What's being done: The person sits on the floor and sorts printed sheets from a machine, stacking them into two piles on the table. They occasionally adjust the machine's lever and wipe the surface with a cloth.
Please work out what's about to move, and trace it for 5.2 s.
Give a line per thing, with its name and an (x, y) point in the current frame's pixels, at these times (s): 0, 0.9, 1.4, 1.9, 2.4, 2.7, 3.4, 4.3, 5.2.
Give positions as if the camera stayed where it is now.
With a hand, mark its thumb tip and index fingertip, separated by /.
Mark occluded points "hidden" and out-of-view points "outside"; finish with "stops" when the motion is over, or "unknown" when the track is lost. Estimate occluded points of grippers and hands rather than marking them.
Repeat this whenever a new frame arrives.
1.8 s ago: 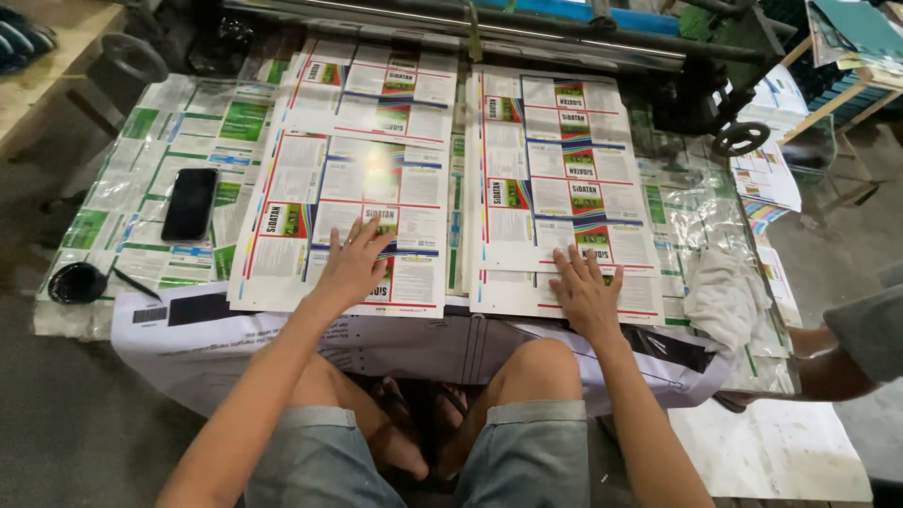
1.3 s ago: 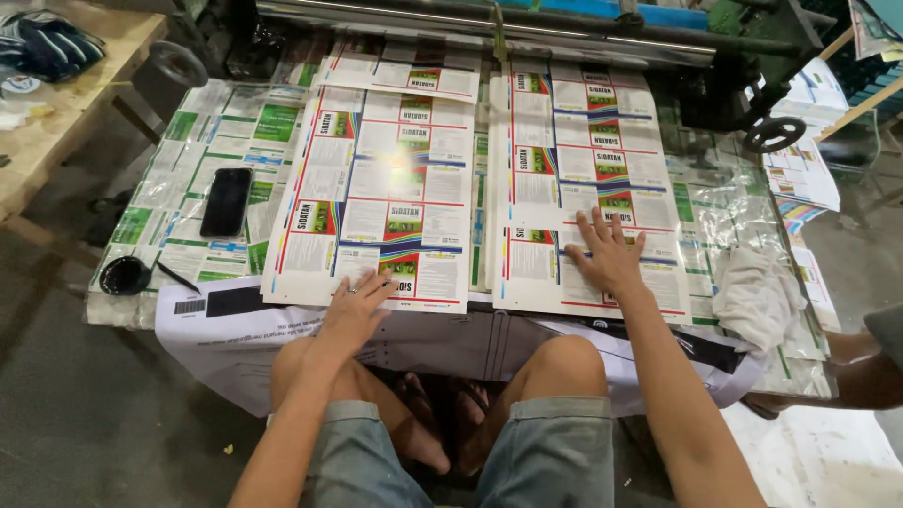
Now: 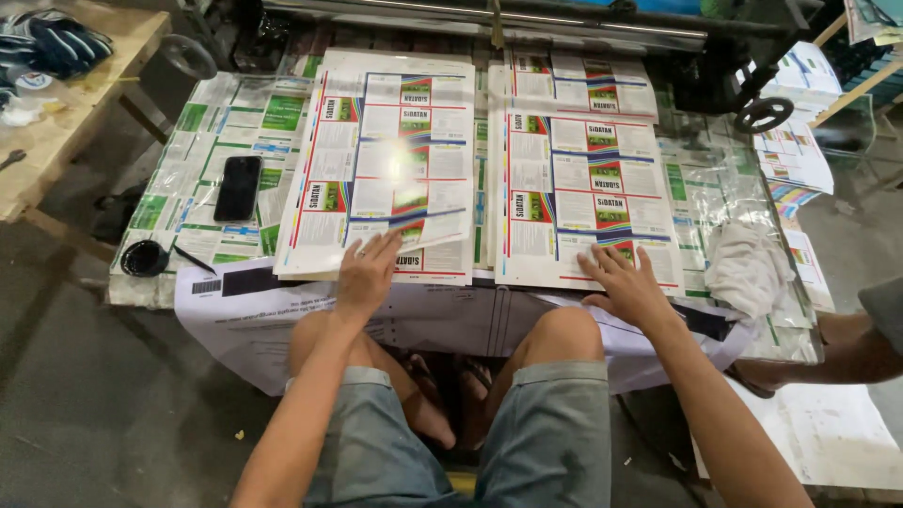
printed Sidatan packaging sheet: (384, 167) (399, 103) (397, 85) (383, 53) (383, 53) (383, 53) hidden hidden hidden
printed Sidatan packaging sheet: hidden (370, 188) (370, 188) (370, 188) (370, 188) (370, 188) (397, 141) (372, 176) (399, 112)
printed Sidatan packaging sheet: (590, 195) (597, 161) (576, 138) (562, 126) (558, 149) (575, 126) (592, 107) (579, 86) hidden
printed Sidatan packaging sheet: hidden hidden hidden hidden (581, 241) (581, 241) (581, 241) (584, 191) (603, 179)
left hand: (393, 259)/(398, 238) (398, 203)/(406, 190) (400, 181)/(409, 168) (410, 195)/(416, 167) (417, 289)/(416, 252) (409, 286)/(413, 252) (400, 273)/(406, 259) (388, 261)/(398, 243) (404, 203)/(409, 194)
right hand: (586, 299)/(581, 256) (590, 292)/(579, 268) (595, 267)/(607, 266) (603, 239)/(593, 215) (585, 260)/(577, 235) (585, 224)/(577, 202) (566, 193)/(578, 166) (617, 271)/(604, 259) (595, 286)/(593, 272)

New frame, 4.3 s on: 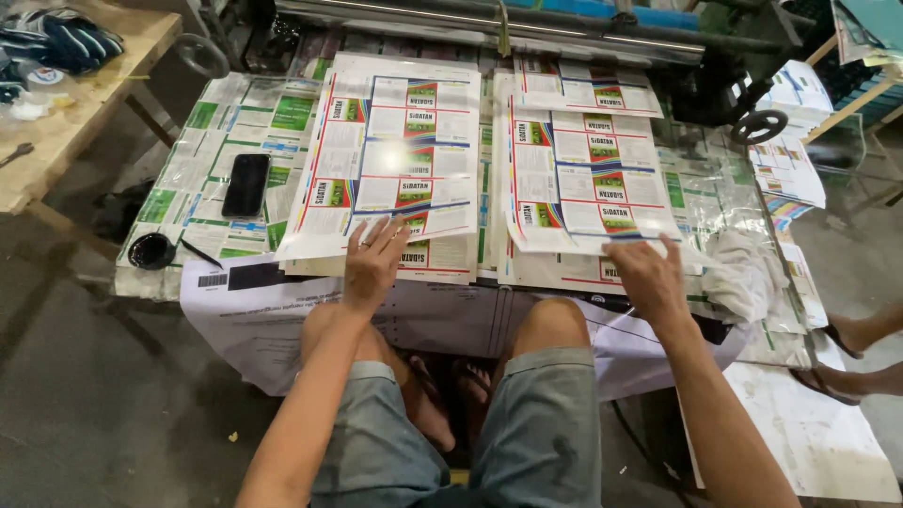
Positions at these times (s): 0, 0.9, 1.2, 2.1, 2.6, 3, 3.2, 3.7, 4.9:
printed Sidatan packaging sheet: (392, 155) (414, 103) (418, 97) (420, 47) (420, 47) hidden hidden hidden hidden
printed Sidatan packaging sheet: hidden (431, 152) (431, 152) (431, 152) (431, 152) (436, 118) (430, 119) (399, 149) (412, 108)
printed Sidatan packaging sheet: (590, 181) (608, 171) (613, 164) (595, 159) (591, 127) (594, 121) (587, 121) (594, 98) hidden
printed Sidatan packaging sheet: hidden hidden hidden hidden (608, 210) (608, 210) (608, 210) (608, 210) (612, 158)
left hand: (397, 249)/(408, 232) (413, 196)/(418, 187) (414, 186)/(420, 177) (418, 270)/(418, 236) (407, 279)/(411, 247) (406, 264)/(409, 255) (407, 266)/(407, 259) (407, 261)/(401, 253) (417, 207)/(423, 196)
right hand: (618, 264)/(606, 253) (597, 279)/(596, 265) (595, 278)/(595, 260) (577, 299)/(587, 262) (566, 243)/(577, 209) (567, 226)/(578, 193) (564, 215)/(576, 182) (582, 287)/(578, 246) (593, 278)/(593, 261)

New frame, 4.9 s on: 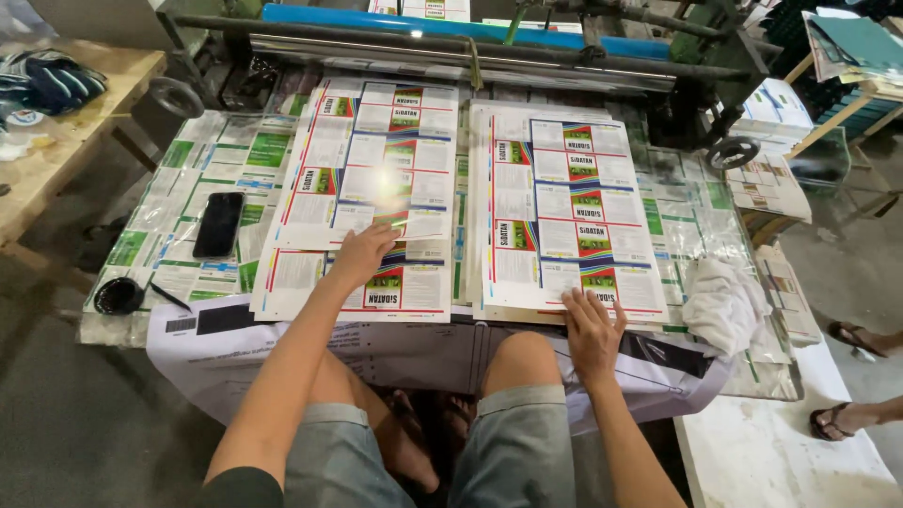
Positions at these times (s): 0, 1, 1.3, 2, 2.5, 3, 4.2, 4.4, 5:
printed Sidatan packaging sheet: (370, 158) (382, 123) (380, 95) (380, 95) hidden hidden hidden hidden hidden
printed Sidatan packaging sheet: (356, 279) (356, 279) (356, 279) (356, 279) (338, 183) (322, 207) (369, 163) (371, 152) (377, 129)
printed Sidatan packaging sheet: (567, 205) (565, 196) (560, 180) (553, 150) (547, 143) (544, 122) hidden hidden hidden
printed Sidatan packaging sheet: hidden hidden hidden (530, 244) (530, 244) (530, 244) (569, 209) (568, 202) (561, 196)
left hand: (391, 244)/(397, 233) (403, 219)/(407, 200) (401, 305)/(398, 264) (381, 312)/(391, 292) (386, 312)/(389, 285) (388, 307)/(390, 283) (397, 252)/(400, 232) (399, 243)/(402, 220) (407, 210)/(409, 187)
right hand: (567, 313)/(566, 296) (566, 309)/(565, 289) (567, 285)/(561, 264) (550, 254)/(558, 219) (535, 249)/(547, 212) (555, 315)/(547, 280) (560, 312)/(558, 291) stops

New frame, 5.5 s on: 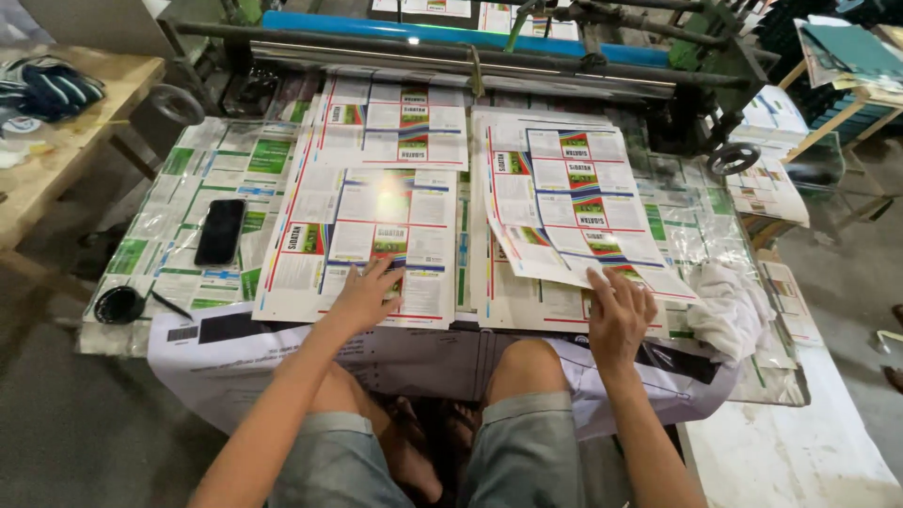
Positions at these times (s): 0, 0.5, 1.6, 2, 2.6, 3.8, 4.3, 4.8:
printed Sidatan packaging sheet: (364, 237) (364, 237) (349, 181) (323, 219) (324, 247) (388, 138) (377, 102) (377, 102)
printed Sidatan packaging sheet: (578, 209) (572, 195) (559, 133) (559, 133) hidden hidden hidden hidden
printed Sidatan packaging sheet: hidden (573, 304) (573, 304) (576, 226) (566, 212) (568, 210) (568, 211) (557, 174)
left hand: (400, 302)/(402, 269) (392, 327)/(395, 293) (391, 314)/(396, 292) (391, 307)/(396, 285) (385, 301)/(393, 277) (403, 225)/(410, 208) (406, 251)/(409, 224) (404, 339)/(401, 291)
right hand: (584, 301)/(578, 278) (546, 311)/(558, 273) (539, 300)/(548, 253) (571, 312)/(562, 288) (570, 310)/(573, 305) (565, 315)/(564, 298) (578, 294)/(574, 274) (545, 277)/(551, 247)

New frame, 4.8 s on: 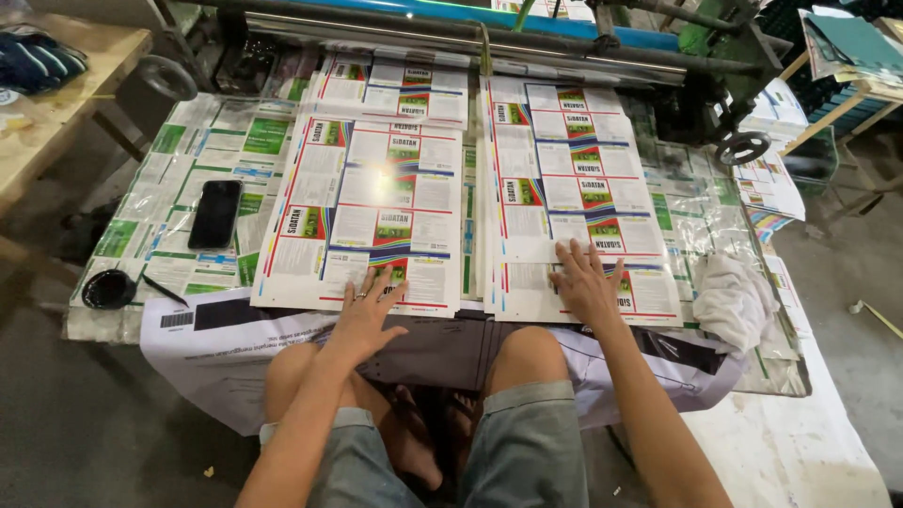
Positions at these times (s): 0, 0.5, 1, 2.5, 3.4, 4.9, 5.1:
printed Sidatan packaging sheet: (367, 209) (367, 209) (375, 180) (379, 173) (397, 108) hidden hidden
printed Sidatan packaging sheet: hidden hidden hidden (364, 274) (364, 274) (373, 197) (372, 194)
printed Sidatan packaging sheet: (571, 169) (579, 156) (580, 132) hidden hidden hidden hidden
printed Sidatan packaging sheet: (581, 292) (581, 292) (581, 292) (586, 225) (580, 194) (577, 161) (574, 151)
left hand: (406, 335)/(404, 285) (395, 321)/(402, 292) (393, 312)/(401, 291) (401, 248)/(408, 228) (426, 212)/(423, 186) (408, 316)/(416, 296) (407, 317)/(412, 294)
right hand: (553, 276)/(561, 245) (551, 246)/(565, 215) (548, 262)/(567, 225) (582, 317)/(580, 297) (582, 313)/(579, 290) (545, 262)/(555, 228) (545, 249)/(555, 215)

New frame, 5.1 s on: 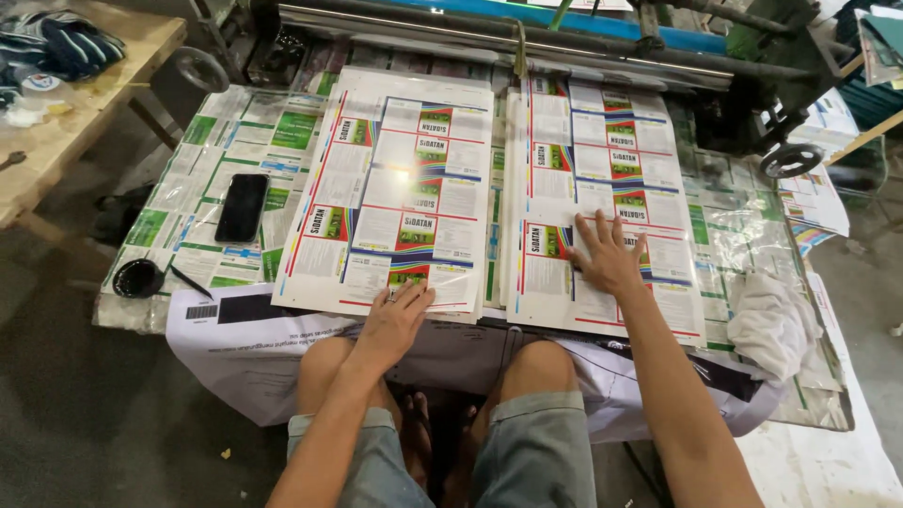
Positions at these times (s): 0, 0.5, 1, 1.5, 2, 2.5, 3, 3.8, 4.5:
printed Sidatan packaging sheet: (392, 190) (398, 200) (423, 202) (426, 207) (396, 190) (404, 152) (410, 124) (408, 78) (408, 78)
printed Sidatan packaging sheet: hidden hidden hidden hidden hidden (381, 267) (381, 267) (381, 267) (384, 183)
printed Sidatan packaging sheet: (604, 152) (615, 125) (615, 125) hidden hidden hidden hidden hidden hidden
printed Sidatan packaging sheet: (607, 275) (607, 275) (686, 241) (678, 230) (643, 236) (633, 215) (617, 191) (598, 193) (575, 154)
left hand: (423, 316)/(430, 293) (424, 308)/(430, 289) (426, 298)/(432, 281) (425, 294)/(432, 274) (421, 294)/(428, 272) (439, 251)/(445, 234) (445, 216)/(452, 199) (435, 304)/(432, 257) (423, 292)/(422, 282)
right hand: (567, 251)/(579, 216) (545, 334)/(558, 276) (579, 286)/(581, 289) (568, 299)/(586, 300) (614, 275)/(617, 265) (584, 315)/(580, 297) (584, 313)/(578, 289) (566, 323)/(580, 284) (553, 247)/(570, 213)

